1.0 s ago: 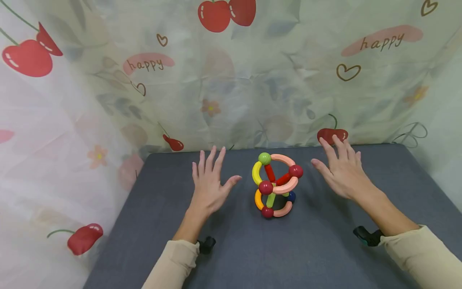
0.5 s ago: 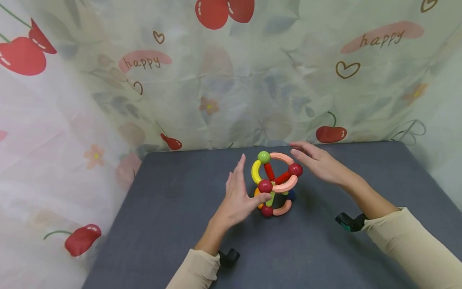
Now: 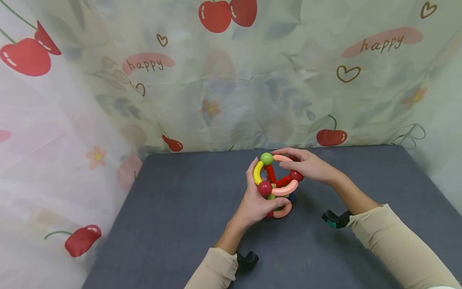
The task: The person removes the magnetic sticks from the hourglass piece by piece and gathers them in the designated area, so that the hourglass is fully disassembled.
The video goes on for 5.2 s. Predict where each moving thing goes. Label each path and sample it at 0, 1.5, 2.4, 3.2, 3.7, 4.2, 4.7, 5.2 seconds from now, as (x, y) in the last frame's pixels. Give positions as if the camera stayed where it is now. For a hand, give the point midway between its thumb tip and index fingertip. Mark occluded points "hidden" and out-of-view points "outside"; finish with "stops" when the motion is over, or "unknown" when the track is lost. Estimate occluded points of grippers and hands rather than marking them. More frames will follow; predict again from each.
pink curved magnetic stick: (283, 158) (366, 189) (370, 196) stops
red magnetic ball: (296, 175) (296, 175) (297, 175) (306, 156) (304, 161) stops
pink curved magnetic stick: (287, 189) (287, 189) (287, 189) (278, 198) (278, 197) (279, 199) (284, 193) (293, 193)
right hand: (274, 158) (358, 187) (286, 177) (298, 155) (300, 158) (293, 186) (285, 197) (294, 195)

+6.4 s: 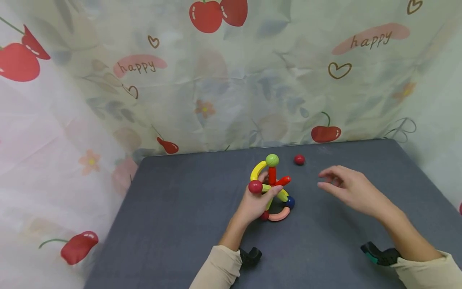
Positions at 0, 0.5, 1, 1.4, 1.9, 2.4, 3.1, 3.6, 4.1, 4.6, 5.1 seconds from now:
green magnetic ball: (272, 161) (272, 161) (276, 163) (295, 145) (315, 156) stops
yellow curved magnetic stick: (256, 170) (256, 170) (256, 170) (256, 170) (256, 170) (258, 173) (292, 146) (381, 180) (383, 186) (384, 191) (384, 191)
red magnetic ball: (255, 187) (255, 188) (256, 189) (256, 188) (256, 189) (256, 189) (256, 189) (257, 189) (257, 189) (258, 188) (265, 182)
left hand: (278, 178) (278, 179) (279, 179) (277, 179) (277, 182) (278, 181) (279, 182) (280, 184) (280, 182) (275, 189) (277, 184)
right hand: (315, 181) (265, 167) (268, 169) (283, 147) (309, 152) (263, 165) (293, 147) (380, 177) (346, 173) (256, 190) (264, 180)

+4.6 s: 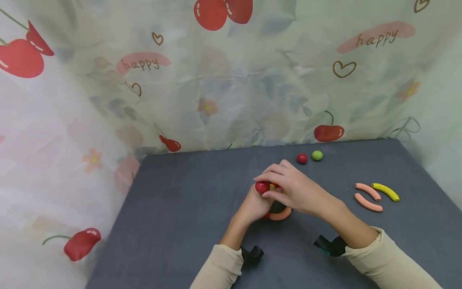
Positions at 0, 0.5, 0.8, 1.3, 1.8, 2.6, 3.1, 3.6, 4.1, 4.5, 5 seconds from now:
red magnetic ball: (262, 186) (269, 180) (282, 151) (307, 147) (307, 152) stops
light green short magnetic stick: (272, 187) (269, 187) (268, 186) (240, 174) (203, 189) (194, 196) stops
red short magnetic stick: (277, 177) (277, 177) (277, 177) (277, 177) (277, 177) (277, 177) (277, 174) (212, 173) (196, 186) (185, 195) (185, 195)
red short magnetic stick: (289, 185) (289, 185) (289, 185) (289, 185) (289, 185) (289, 185) (289, 185) (289, 185) (289, 185) (289, 185) (266, 167)
left hand: (278, 188) (281, 183) (281, 180) (242, 172) (207, 188) (241, 181) (282, 173) (218, 170) (194, 176) (276, 176) (270, 167)
right hand: (260, 189) (267, 178) (281, 153) (304, 146) (303, 147) (272, 191) (270, 189) stops

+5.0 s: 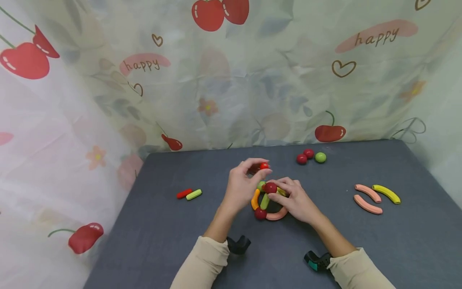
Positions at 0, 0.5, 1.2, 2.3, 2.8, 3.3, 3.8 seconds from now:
red short magnetic stick: (262, 167) (187, 177) (181, 183) stops
red magnetic ball: (271, 188) (271, 188) (271, 189) (275, 191) (309, 161) stops
left hand: (267, 167) (188, 173) (237, 181) (266, 187) (265, 188) (259, 187) (265, 206)
right hand: (267, 187) (267, 187) (264, 189) (267, 192) (304, 161) (294, 172) (279, 199)

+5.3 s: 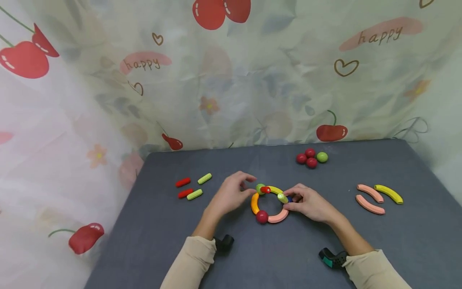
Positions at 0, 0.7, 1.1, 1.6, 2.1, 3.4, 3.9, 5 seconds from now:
red short magnetic stick: (265, 189) (224, 175) (221, 179) (218, 183) stops
light green short magnetic stick: (282, 198) (282, 198) (282, 198) (282, 197) (210, 166) (198, 172) stops
blue magnetic ball: (290, 200) (290, 200) (290, 200) (290, 200) (290, 200) (285, 202) (290, 202) (326, 169)
left hand: (254, 184) (228, 176) (241, 179) (283, 195) (213, 164) (261, 188) stops
right hand: (281, 199) (281, 199) (280, 199) (281, 198) (281, 198) (279, 202) (284, 202) (283, 189)

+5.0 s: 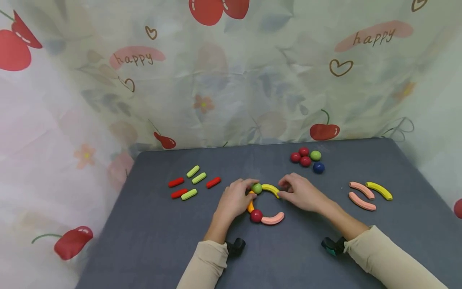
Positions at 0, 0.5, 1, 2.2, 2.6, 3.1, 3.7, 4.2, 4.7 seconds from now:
yellow curved magnetic stick: (271, 189) (269, 187) (307, 183) (339, 202) stops
green magnetic ball: (256, 188) (257, 188) (258, 189) (275, 176) (278, 164) stops
orange curved magnetic stick: (250, 203) (250, 203) (251, 202) (260, 198) (261, 197) (263, 195) (273, 194) (317, 180) (330, 186)
red magnetic ball: (256, 216) (256, 216) (256, 216) (255, 214) (255, 214) (253, 210) (259, 196) stops
pink curved magnetic stick: (274, 220) (274, 220) (274, 220) (268, 227) (268, 227) (261, 226) (257, 215) (261, 217) (262, 217)
left hand: (257, 187) (256, 187) (255, 191) (260, 195) (259, 194) (258, 193) (262, 194) stops
right hand: (279, 187) (267, 187) (303, 184) (271, 175) (274, 163) (264, 194) (274, 193) (315, 181) (318, 185)

